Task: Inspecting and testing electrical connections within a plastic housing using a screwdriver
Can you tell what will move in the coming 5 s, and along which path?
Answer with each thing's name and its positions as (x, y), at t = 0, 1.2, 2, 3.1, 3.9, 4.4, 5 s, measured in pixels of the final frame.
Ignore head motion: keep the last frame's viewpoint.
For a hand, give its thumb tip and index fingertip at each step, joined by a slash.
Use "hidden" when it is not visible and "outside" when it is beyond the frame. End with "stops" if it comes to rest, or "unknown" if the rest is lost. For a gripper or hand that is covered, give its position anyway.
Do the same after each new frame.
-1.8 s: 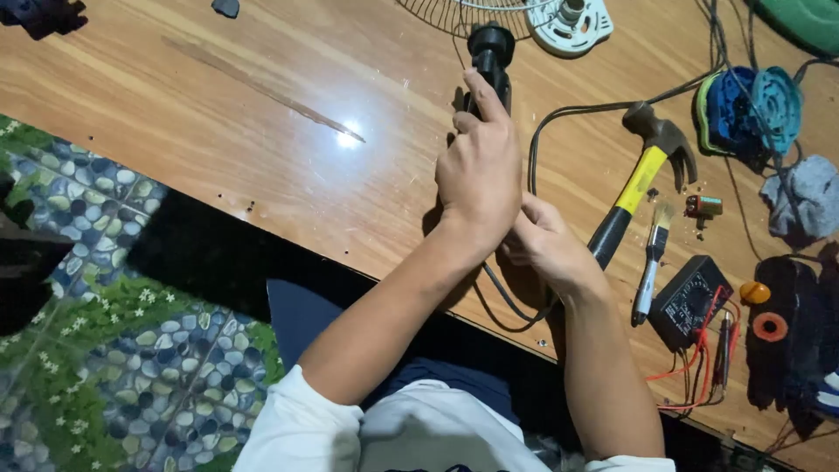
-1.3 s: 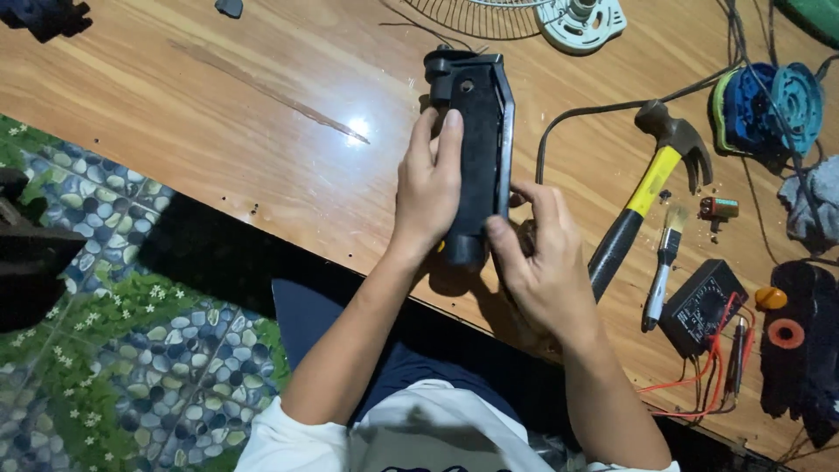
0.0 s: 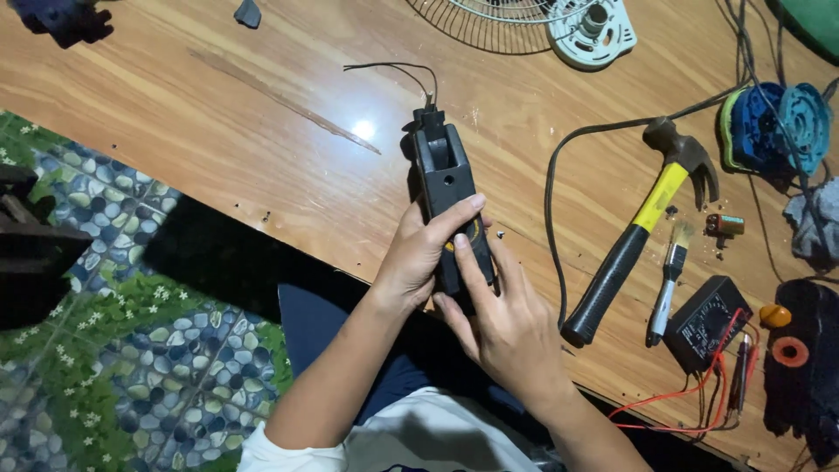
black plastic fan switch housing: (448, 197) (403, 231) (441, 239) (432, 179) (438, 198) (452, 189) (490, 150)
black forked housing cover with yellow dial ring: (456, 199) (412, 242) (443, 254) (466, 196) (466, 194) (481, 189) hidden
black power cord: (552, 170) (556, 159) (548, 148) (581, 129) stops
left hand: (471, 204)/(473, 201) (431, 220)/(421, 223) (475, 269)/(456, 233) (480, 190)/(446, 171) (410, 167)/(440, 162) (437, 172)/(450, 186) (514, 169)/(461, 121)
right hand: (443, 297)/(461, 239) (590, 211)/(588, 182) (505, 237)/(509, 208) (483, 254)/(485, 217) (538, 179)/(568, 145) (475, 207)/(490, 141) (515, 179)/(501, 155)

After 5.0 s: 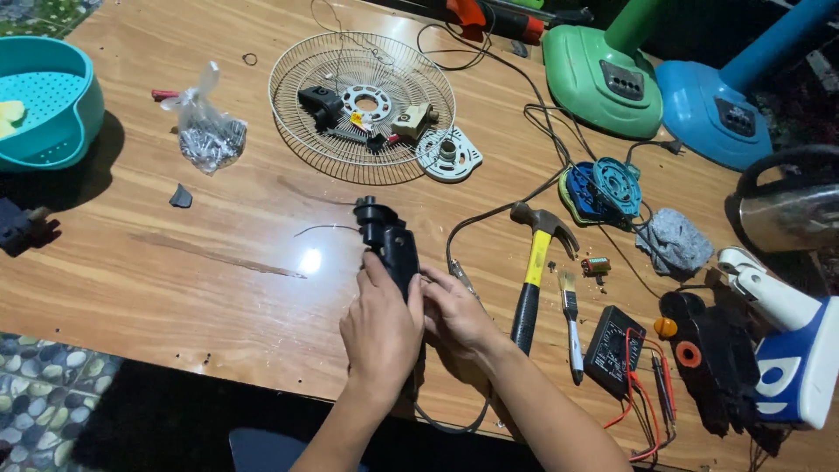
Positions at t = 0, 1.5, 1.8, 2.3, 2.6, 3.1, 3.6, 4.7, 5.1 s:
black plastic fan switch housing: (396, 269) (408, 273) (409, 273) (406, 272) (406, 275) (404, 284) (388, 310) (353, 331) (357, 327)
black forked housing cover with yellow dial ring: hidden (435, 306) (436, 307) (434, 309) (427, 319) (434, 321) (420, 300) (363, 336) (369, 338)
left hand: (416, 278)/(364, 255) (422, 285)/(377, 265) (422, 286)/(377, 266) (419, 285)/(375, 267) (417, 287)/(373, 267) (413, 282)/(376, 269) (358, 278)/(367, 262) (293, 317)/(339, 296) (299, 312)/(348, 299)
right hand: (424, 285)/(410, 269) (435, 278)/(424, 271) (432, 280)/(428, 265) (430, 282)/(423, 260) (429, 296)/(424, 262) (429, 289)/(421, 266) (430, 330)/(417, 263) (478, 272)/(480, 232) (394, 410)/(382, 316)

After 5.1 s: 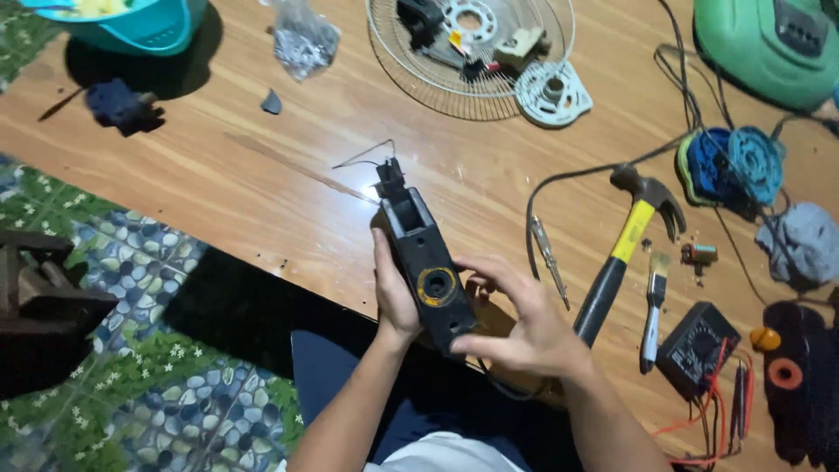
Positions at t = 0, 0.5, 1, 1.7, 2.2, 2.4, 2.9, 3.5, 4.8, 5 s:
black plastic fan switch housing: (422, 262) (423, 258) (425, 246) (425, 261) (412, 256) (411, 257) (408, 213) (462, 149) (465, 135) (471, 135)
black forked housing cover with yellow dial ring: (433, 275) (434, 274) (441, 262) (434, 278) (458, 278) (459, 278) (475, 243) hidden hidden hidden
black power cord: (531, 203) (512, 197) stops
left hand: (368, 236)/(416, 233) (379, 239)/(424, 241) (385, 234)/(414, 202) (389, 234)/(415, 218) (375, 223)/(408, 217) (374, 224)/(403, 217) (422, 204)/(405, 200) (473, 180)/(428, 155) (476, 157)/(433, 145) (481, 153)/(437, 142)
right hand: (446, 350)/(453, 257) (427, 345)/(448, 252) (442, 314)/(461, 265) (421, 253)/(425, 233) (469, 248)/(455, 223) (473, 242)/(455, 221) (490, 230)/(480, 207) (461, 262)/(465, 234) (434, 262)/(463, 208) (434, 259)/(465, 204)

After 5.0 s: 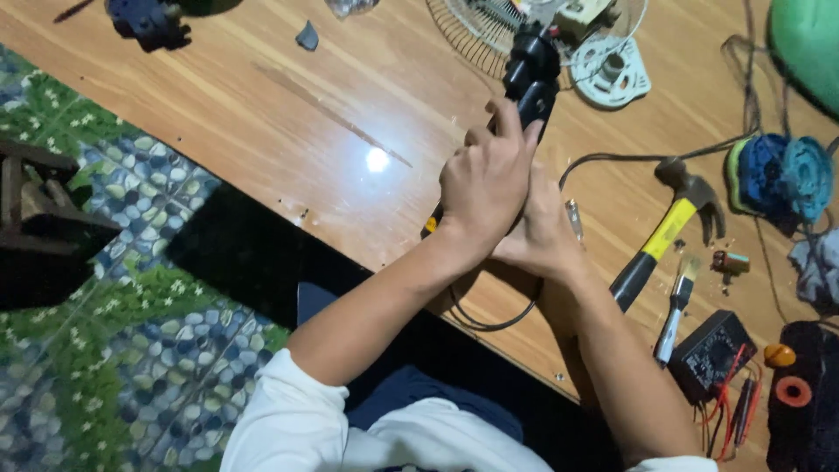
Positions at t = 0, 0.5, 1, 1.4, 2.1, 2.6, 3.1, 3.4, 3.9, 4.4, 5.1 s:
black plastic fan switch housing: (531, 102) (537, 99) (452, 188) (415, 215) (408, 210) (407, 214) (406, 217) (403, 213) (463, 132) (478, 128) (474, 130)
black forked housing cover with yellow dial ring: hidden hidden (519, 189) (450, 224) (416, 225) (419, 228) (413, 232) (422, 221) (476, 186) (490, 172) (482, 180)
black power cord: (566, 173) (566, 173) (566, 173) (572, 186) (584, 180) (564, 194) stops
left hand: (537, 124)/(490, 106) (539, 116)/(497, 101) (424, 138)/(462, 138) (374, 167)/(415, 176) (348, 182)/(377, 147) (352, 179)/(396, 159) (351, 184)/(411, 170) (361, 181)/(394, 163) (468, 148)/(429, 138) (482, 136)/(443, 132) (474, 139)/(439, 136)
right hand: (467, 233)/(511, 178) (482, 237)/(548, 140) (460, 277)/(557, 169) (449, 307)/(462, 214) (431, 298)/(422, 255) (415, 316)/(415, 266) (411, 307)/(408, 269) (408, 311)/(427, 254) (455, 247)/(471, 201) (451, 256)/(481, 175) (442, 260)/(470, 181)

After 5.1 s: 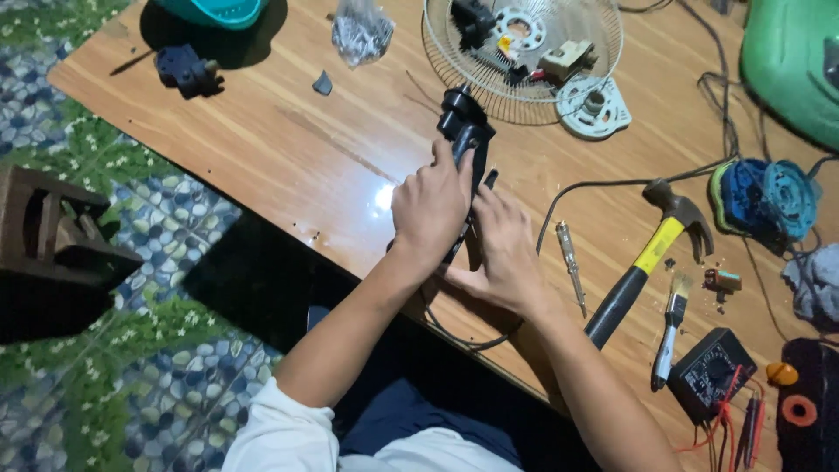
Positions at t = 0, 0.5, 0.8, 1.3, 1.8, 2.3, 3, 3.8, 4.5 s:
black plastic fan switch housing: (469, 151) (474, 151) (476, 148) (482, 150) (440, 187) (403, 207) (423, 216) (451, 195) (369, 217)
black forked housing cover with yellow dial ring: (480, 197) (486, 201) (489, 198) (498, 187) (498, 191) (453, 201) (470, 212) (481, 223) (419, 219)
black power cord: (552, 206) (552, 206) (552, 206) (552, 206) (552, 206) (549, 191) (550, 195) (550, 195) (567, 179)
left hand: (469, 158)/(438, 157) (476, 154)/(442, 147) (477, 156)/(443, 149) (480, 152)/(449, 145) (411, 140)/(451, 152) (370, 160)/(404, 166) (386, 171)/(424, 169) (427, 188)/(431, 180) (335, 180)/(357, 164)
right hand: (444, 273)/(468, 198) (430, 277)/(482, 189) (425, 275)/(482, 188) (432, 270)/(491, 185) (453, 268)/(568, 166) (473, 267)/(494, 177) (475, 245)/(470, 207) (498, 220)/(492, 201) (571, 198)/(544, 170)

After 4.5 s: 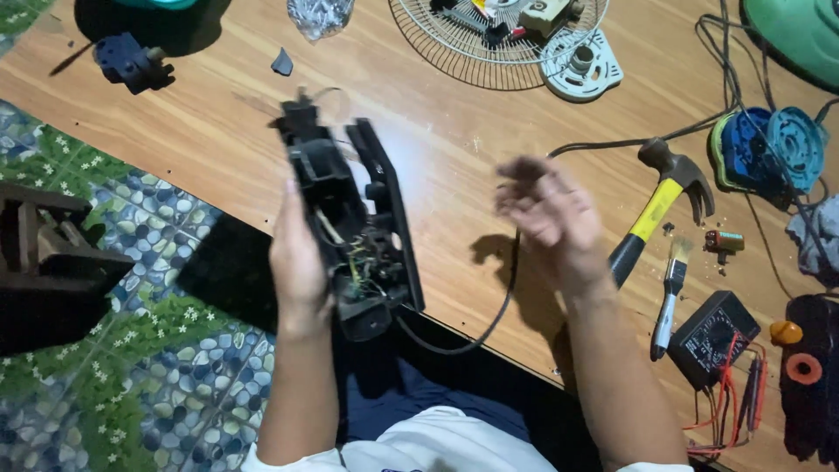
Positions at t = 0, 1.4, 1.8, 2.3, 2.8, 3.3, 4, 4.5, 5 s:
black plastic fan switch housing: (338, 223) (255, 267) (341, 253) (389, 264) (405, 261) (396, 252) (402, 248) (400, 251) (397, 253)
black forked housing cover with yellow dial ring: (392, 220) (271, 277) (353, 269) (396, 281) (406, 280) (418, 287) (436, 291) (443, 292) (457, 289)
black power cord: (548, 160) (528, 180) (544, 169) (551, 189) (553, 202) (557, 200) hidden hidden hidden
left hand: (295, 189)/(319, 167) (384, 237)/(406, 229) (384, 239)/(416, 225) (374, 236)/(415, 221) (377, 221)/(415, 218) (356, 222)/(397, 221) (365, 220)/(409, 219) (361, 225)/(404, 219) (356, 219)/(374, 192)
right hand: (552, 183)/(523, 153) (499, 272)/(498, 254) (501, 249)/(499, 242) (495, 250)/(494, 233) (407, 354)/(430, 241) (421, 347)/(426, 244) (450, 293)/(448, 252) (454, 286)/(445, 254) (484, 283)/(465, 249)

